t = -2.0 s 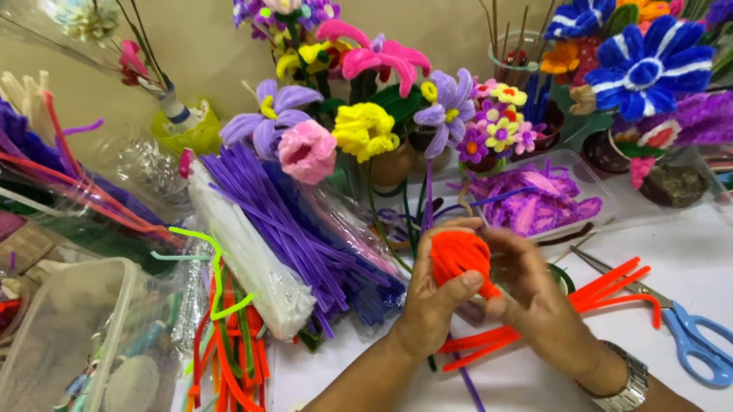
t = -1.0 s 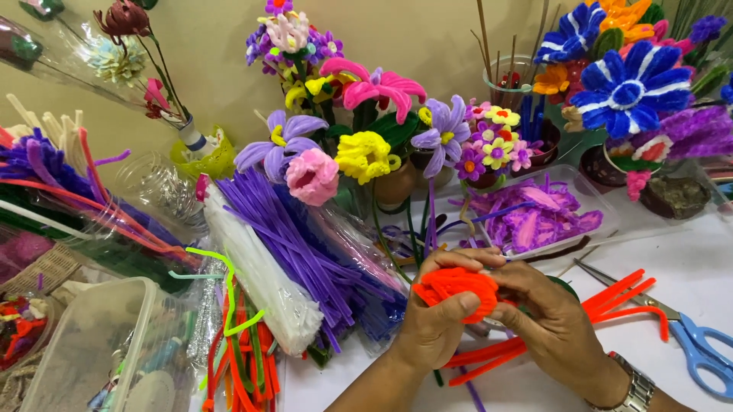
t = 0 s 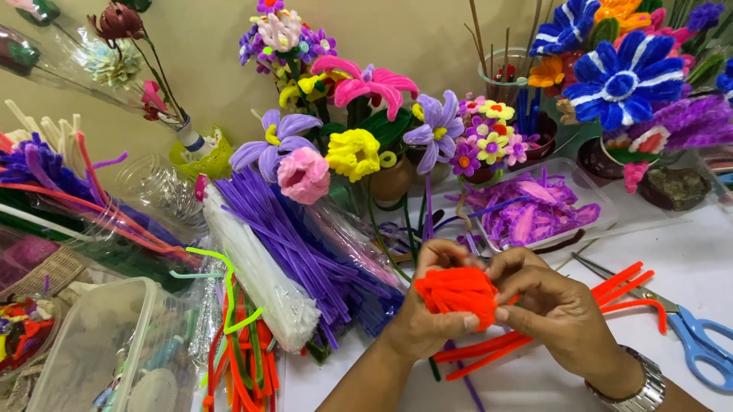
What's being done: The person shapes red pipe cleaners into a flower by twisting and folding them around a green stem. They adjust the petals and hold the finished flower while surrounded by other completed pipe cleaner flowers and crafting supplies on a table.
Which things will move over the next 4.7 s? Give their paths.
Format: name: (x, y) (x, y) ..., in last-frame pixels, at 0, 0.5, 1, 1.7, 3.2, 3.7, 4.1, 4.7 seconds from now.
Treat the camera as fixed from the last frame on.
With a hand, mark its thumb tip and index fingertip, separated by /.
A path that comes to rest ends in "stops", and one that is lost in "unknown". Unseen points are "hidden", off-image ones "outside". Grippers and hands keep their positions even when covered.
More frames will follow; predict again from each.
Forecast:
red pipe cleaner flower: (458, 293) (464, 267) (470, 278) (471, 281) (482, 287) (486, 291) (500, 285) (505, 288)
left hand: (473, 320)/(459, 257) (474, 293)/(456, 237) (480, 311)/(470, 246) (477, 300)/(471, 246) (493, 325)/(474, 236) (486, 330)/(488, 259) (491, 314)/(492, 243) (496, 321)/(497, 255)
right hand: (498, 311)/(496, 304) (495, 294)/(498, 269) (487, 301)/(486, 256) (495, 304)/(486, 256) (497, 310)/(483, 268) (503, 317)/(491, 287) (503, 318)/(501, 311) (497, 320)/(492, 308)

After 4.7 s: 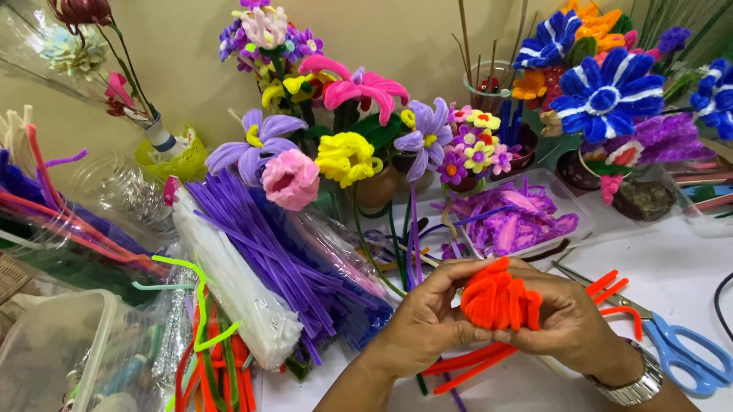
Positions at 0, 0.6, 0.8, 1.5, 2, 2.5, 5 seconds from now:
red pipe cleaner flower: (499, 299) (476, 313) (473, 319) (468, 306) (459, 315) (441, 274) hidden
left hand: (492, 332)/(491, 264) (507, 364)/(494, 271) (504, 358)/(496, 296) (486, 332)/(485, 277) (498, 343)/(486, 289) (455, 283)/(448, 257) unknown
right hand: (492, 331)/(486, 319) (486, 357)/(476, 335) (477, 348)/(484, 342) (495, 319)/(493, 280) (495, 331)/(485, 294) (463, 300)/(472, 246) (542, 411)/(562, 359)

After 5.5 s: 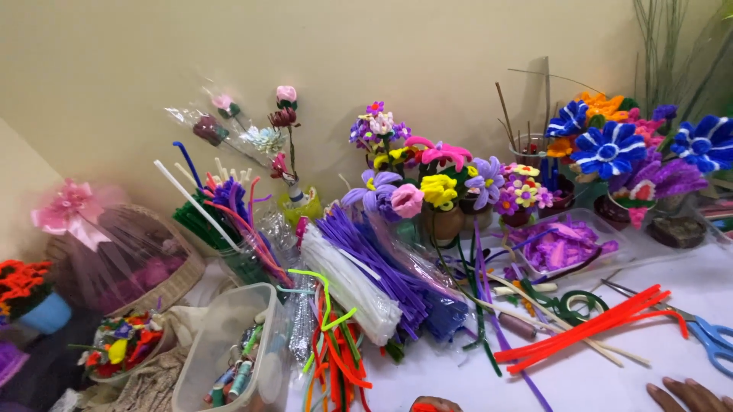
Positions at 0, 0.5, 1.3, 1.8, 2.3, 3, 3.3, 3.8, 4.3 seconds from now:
red pipe cleaner flower: hidden outside (483, 351) (498, 295) (502, 309) (508, 303) (508, 299) (515, 311) (531, 323)
right hand: outside/(648, 391) outside/(660, 393) outside/(640, 384) (516, 311)/(492, 301) (528, 320)/(519, 341) (516, 318)/(521, 299) (501, 314)/(509, 291) (512, 313)/(502, 315) (550, 322)/(528, 297)

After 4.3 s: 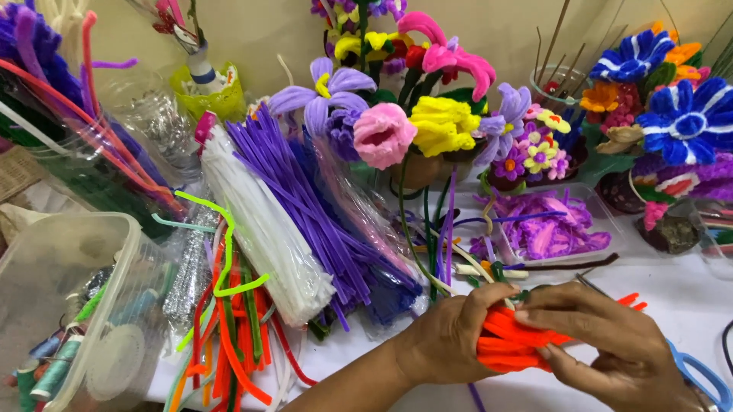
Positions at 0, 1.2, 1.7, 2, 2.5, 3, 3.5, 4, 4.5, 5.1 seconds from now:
red pipe cleaner flower: (514, 340) (511, 345) (519, 344) (520, 341) (514, 305) (512, 332) (484, 293) (476, 293) (479, 300) (480, 304)
left hand: (528, 357)/(508, 289) (517, 363)/(491, 278) (523, 383)/(515, 308) (526, 375)/(521, 345) (525, 345)/(508, 280) (523, 342)/(534, 308) (499, 302)/(499, 268) (495, 297)/(480, 270) (475, 290)/(487, 287) (521, 353)/(487, 289)
right hand: (540, 346)/(521, 307) (518, 409)/(487, 319) (518, 334)/(505, 343) (521, 324)/(506, 322) (537, 320)/(525, 256) (516, 328)/(487, 291) (495, 329)/(495, 302) (499, 321)/(495, 325) (497, 336)/(487, 328) (490, 320)/(485, 329)

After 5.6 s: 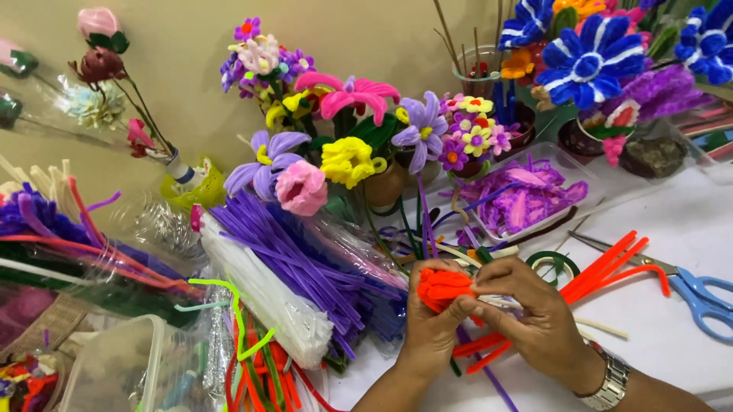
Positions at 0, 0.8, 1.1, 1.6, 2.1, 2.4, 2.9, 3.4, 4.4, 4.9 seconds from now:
red pipe cleaner flower: (447, 290) (447, 294) (468, 300) (478, 292) (467, 286) (472, 288) (468, 287) (476, 288) (481, 299) (484, 288)
left hand: (470, 297)/(450, 275) (483, 304)/(457, 263) (505, 325)/(476, 274) (492, 321)/(481, 269) (482, 307)/(463, 261) (490, 309)/(463, 264) (495, 313)/(467, 265) (487, 309)/(466, 269) (491, 328)/(465, 280) (488, 309)/(461, 289)
right hand: (476, 306)/(472, 291) (482, 328)/(463, 270) (496, 322)/(490, 264) (496, 302)/(491, 284) (477, 318)/(485, 287) (469, 321)/(477, 307) (470, 314)/(475, 317) (470, 316)/(468, 300) (470, 327)/(479, 319) (483, 300)/(501, 319)

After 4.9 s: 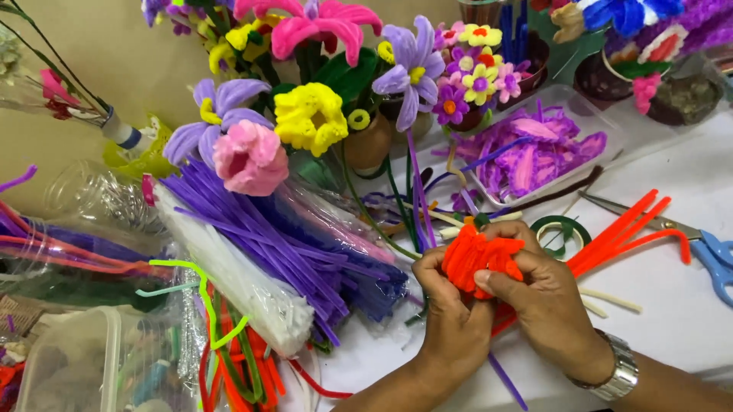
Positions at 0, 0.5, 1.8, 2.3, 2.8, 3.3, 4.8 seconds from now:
red pipe cleaner flower: (481, 262) (485, 272) (474, 286) (516, 326) (512, 324) (498, 321) hidden
left hand: (484, 285)/(454, 263) (502, 300)/(456, 268) (512, 311)/(461, 263) (518, 359)/(505, 283) (519, 351)/(504, 273) (517, 351)/(516, 319) (501, 286)/(489, 267)
right hand: (480, 276)/(500, 296) (480, 296)/(496, 308) (498, 304)/(490, 267) (491, 332)/(480, 317) (496, 332)/(490, 332) (495, 319)/(472, 319) (441, 263)/(456, 286)

